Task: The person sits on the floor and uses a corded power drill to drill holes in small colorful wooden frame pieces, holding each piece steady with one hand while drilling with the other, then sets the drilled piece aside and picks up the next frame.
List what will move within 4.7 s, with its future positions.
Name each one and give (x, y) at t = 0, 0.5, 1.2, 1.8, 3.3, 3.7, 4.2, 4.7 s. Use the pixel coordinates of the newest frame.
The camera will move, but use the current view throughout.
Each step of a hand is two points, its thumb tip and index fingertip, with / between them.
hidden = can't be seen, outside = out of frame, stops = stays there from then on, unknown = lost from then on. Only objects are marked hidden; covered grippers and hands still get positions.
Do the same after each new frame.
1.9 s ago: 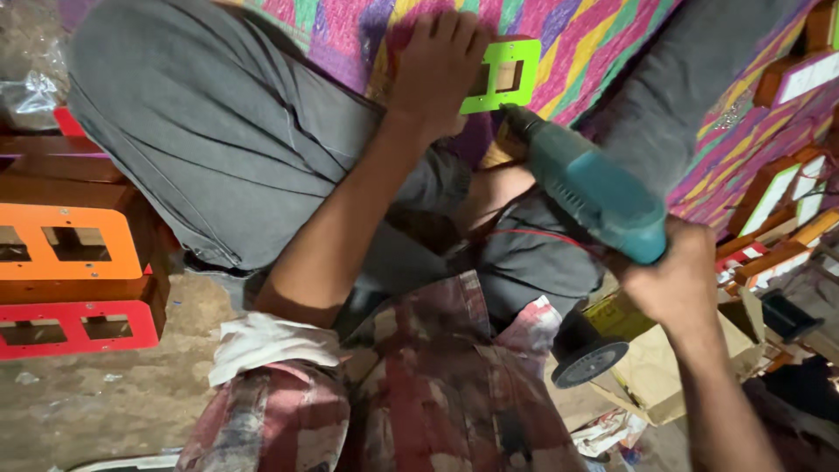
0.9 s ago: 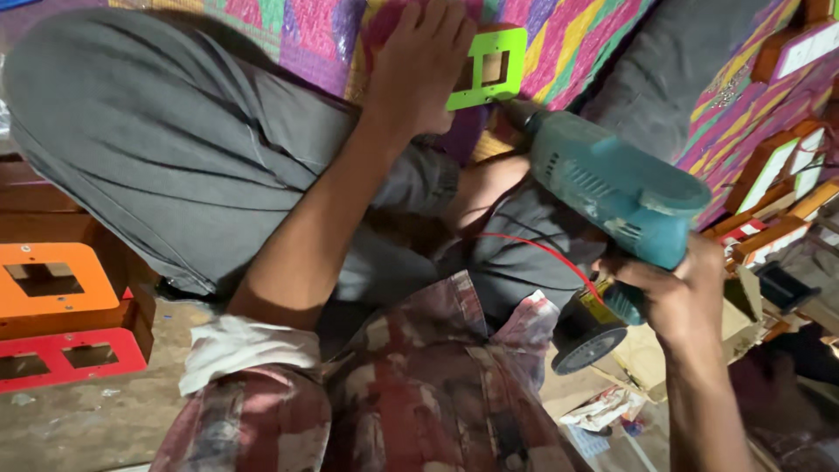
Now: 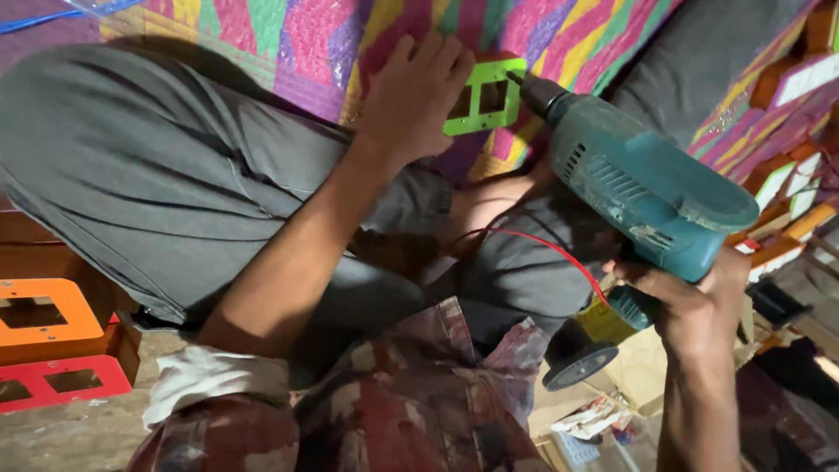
teal corded power drill: (642, 186) (631, 173) (628, 173) (628, 171) (624, 147) (614, 148) (641, 198) (621, 217)
green-faced wooden frame box: (459, 96) (459, 97) (456, 96) (456, 95) (446, 82) (444, 78) (444, 59) (416, 69)
left hand: (442, 135)/(464, 55) (440, 134)/(458, 56) (441, 132)/(457, 55) (440, 133)/(458, 54) (438, 112)/(448, 54) (429, 111)/(446, 40) (464, 43)/outside (408, 110)/(442, 26)
right hand: (643, 276)/(631, 234) (636, 259)/(621, 227) (646, 266)/(628, 235) (648, 264)/(634, 227) (626, 215)/(619, 209) (618, 213)/(612, 204) (630, 259)/(617, 234) (601, 290)/(605, 255)

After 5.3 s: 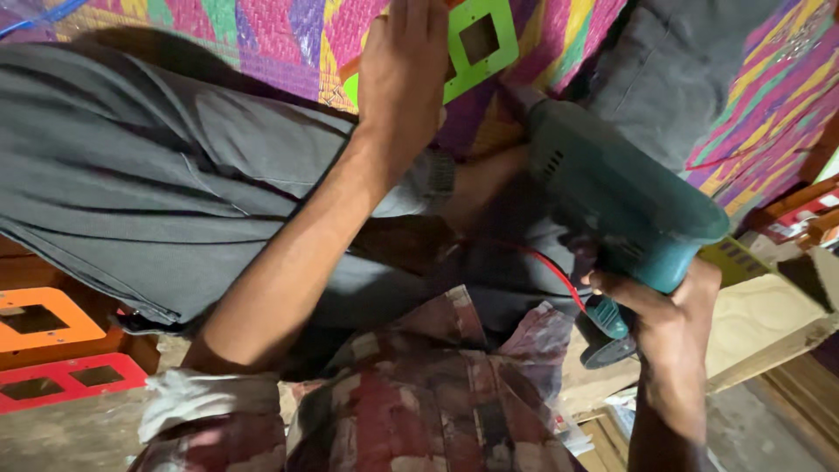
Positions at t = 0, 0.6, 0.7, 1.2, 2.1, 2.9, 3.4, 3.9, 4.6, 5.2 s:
teal corded power drill: (623, 194) (621, 182) (621, 181) (626, 169) (691, 177) (651, 152) (644, 136) (663, 126) (706, 176) (646, 200)
green-faced wooden frame box: (430, 56) (430, 51) (429, 50) (431, 53) (436, 72) (436, 78) (434, 82) (435, 87) (432, 111) (429, 111)
left hand: (423, 76)/(439, 11) (431, 75)/(432, 3) (429, 78)/(431, 4) (431, 87)/(435, 13) (451, 83)/(457, 34) (441, 108)/(455, 50) (440, 108)/(453, 58) (456, 87)/(458, 59) (465, 97)/(464, 80) (456, 105)/(458, 85)
right hand: (607, 282)/(605, 240) (613, 277)/(604, 247) (617, 272)/(605, 241) (633, 259)/(626, 224) (688, 281)/(679, 227) (666, 260)/(646, 228) (669, 231)/(670, 196) (688, 236)/(681, 197) (698, 266)/(682, 238) (653, 295)/(633, 253)

